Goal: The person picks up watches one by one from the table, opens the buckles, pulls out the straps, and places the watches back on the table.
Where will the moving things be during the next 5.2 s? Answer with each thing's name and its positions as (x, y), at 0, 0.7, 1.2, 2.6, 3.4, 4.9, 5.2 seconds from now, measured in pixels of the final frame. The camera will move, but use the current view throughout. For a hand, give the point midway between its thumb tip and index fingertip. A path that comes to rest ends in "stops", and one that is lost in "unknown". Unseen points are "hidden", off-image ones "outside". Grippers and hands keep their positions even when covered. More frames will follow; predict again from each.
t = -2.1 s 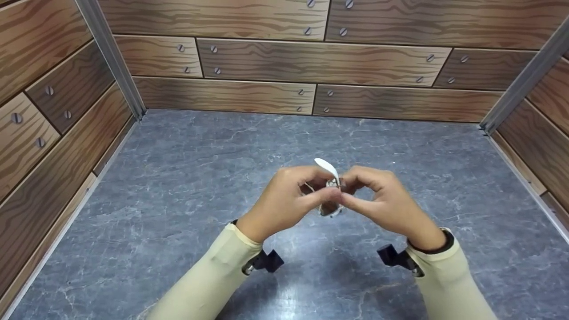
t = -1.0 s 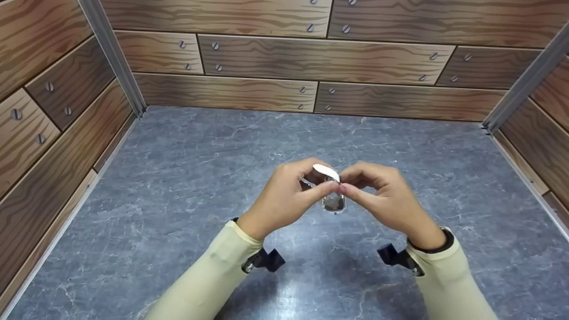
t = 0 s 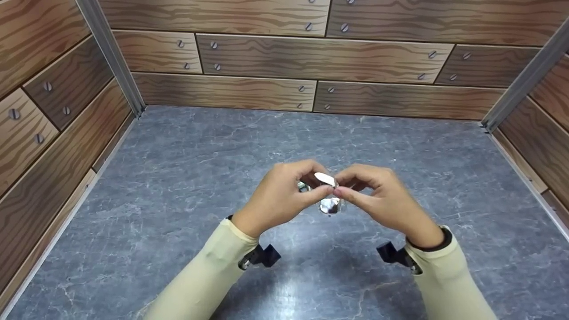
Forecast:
white wristwatch: (330, 196) (332, 192) (321, 186) (283, 201) (268, 192) (269, 173) (269, 173)
left hand: (340, 191) (332, 176) (321, 180) (289, 187) (266, 181) (303, 199) (305, 203)
right hand: (339, 194) (344, 191) (345, 184) (302, 185) (287, 177) (352, 194) (340, 202)

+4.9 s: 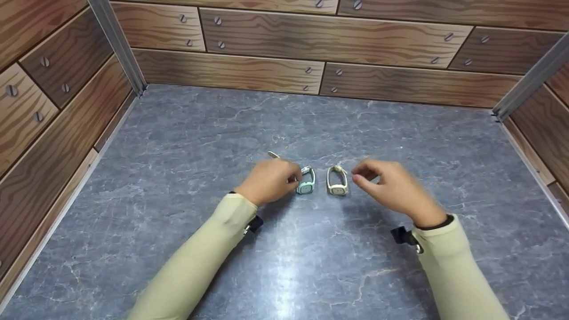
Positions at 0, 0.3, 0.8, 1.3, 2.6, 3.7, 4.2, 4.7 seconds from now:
mint green wristwatch: (306, 181) (307, 181) (309, 181) (310, 144) (335, 178) (323, 175) (325, 176) (328, 173)
left hand: (307, 185) (309, 189) (308, 191) (307, 163) (326, 193) (321, 185) (324, 185) (333, 183)
right hand: (357, 182) (345, 189) (332, 189) (341, 162) (352, 168) (336, 177) (334, 184) (339, 180)

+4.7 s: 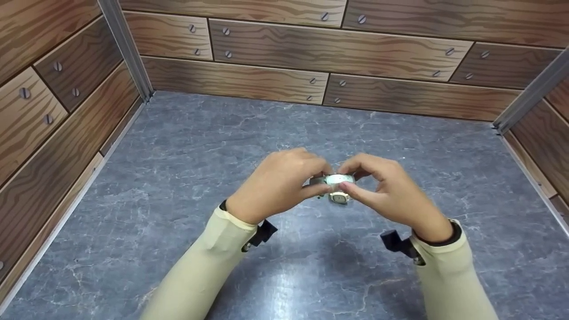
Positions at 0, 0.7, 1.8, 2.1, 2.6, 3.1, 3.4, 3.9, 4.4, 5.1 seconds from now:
left hand: (339, 190) (335, 188) (340, 190) (333, 187) (339, 190) (337, 185) (332, 177) (336, 182) (340, 192) (348, 191)
right hand: (345, 188) (343, 191) (343, 192) (346, 191) (344, 191) (349, 189) (353, 180) (356, 179) (349, 189) (352, 189)

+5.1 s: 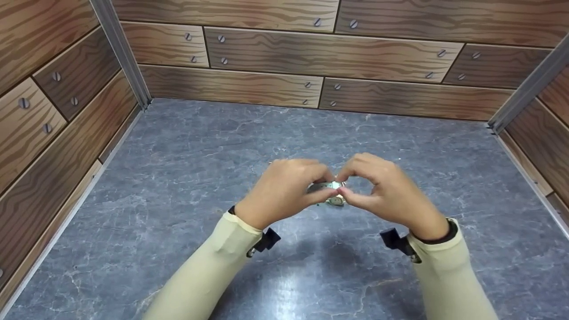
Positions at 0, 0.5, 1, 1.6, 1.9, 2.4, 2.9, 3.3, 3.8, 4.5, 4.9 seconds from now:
mint green wristwatch: (329, 189) (329, 194) (330, 202) (325, 205) (324, 212) (327, 203) (326, 191) (325, 190) (327, 191) (326, 189) (324, 197)
left hand: (342, 192) (341, 194) (345, 196) (342, 199) (343, 204) (342, 194) stops
right hand: (346, 190) (348, 191) (352, 194) (347, 199) (347, 203) (351, 192) (347, 189) (342, 195) (344, 194) (345, 188) (351, 194)

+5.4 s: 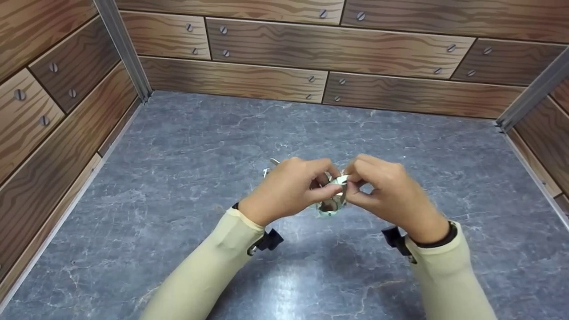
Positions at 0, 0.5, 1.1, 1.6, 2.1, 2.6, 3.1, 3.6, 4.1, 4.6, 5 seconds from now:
left hand: (346, 188) (346, 183) (344, 192) (344, 199) (348, 198) (343, 194) (347, 198) (346, 189) (344, 193) (346, 203) (348, 189)
right hand: (361, 188) (359, 180) (346, 194) (349, 198) (355, 197) (346, 196) (349, 197) (348, 184) (347, 190) (354, 200) (352, 186)

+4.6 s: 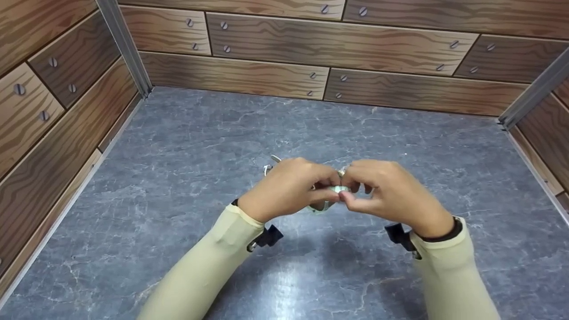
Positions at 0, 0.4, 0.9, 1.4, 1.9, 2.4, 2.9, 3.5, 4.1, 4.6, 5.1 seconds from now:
mint green wristwatch: (327, 196) (332, 187) (331, 181) (327, 184) (330, 182) (333, 180) (334, 178) (336, 177) (335, 176) (335, 174) (332, 179)
left hand: (347, 200) (349, 186) (343, 183) (342, 184) (341, 183) (343, 181) (346, 179) (344, 177) (345, 177) (345, 174) (342, 171)
right hand: (354, 196) (353, 183) (355, 177) (346, 183) (348, 177) (353, 176) (352, 176) (351, 174) (353, 172) (352, 171) (351, 176)

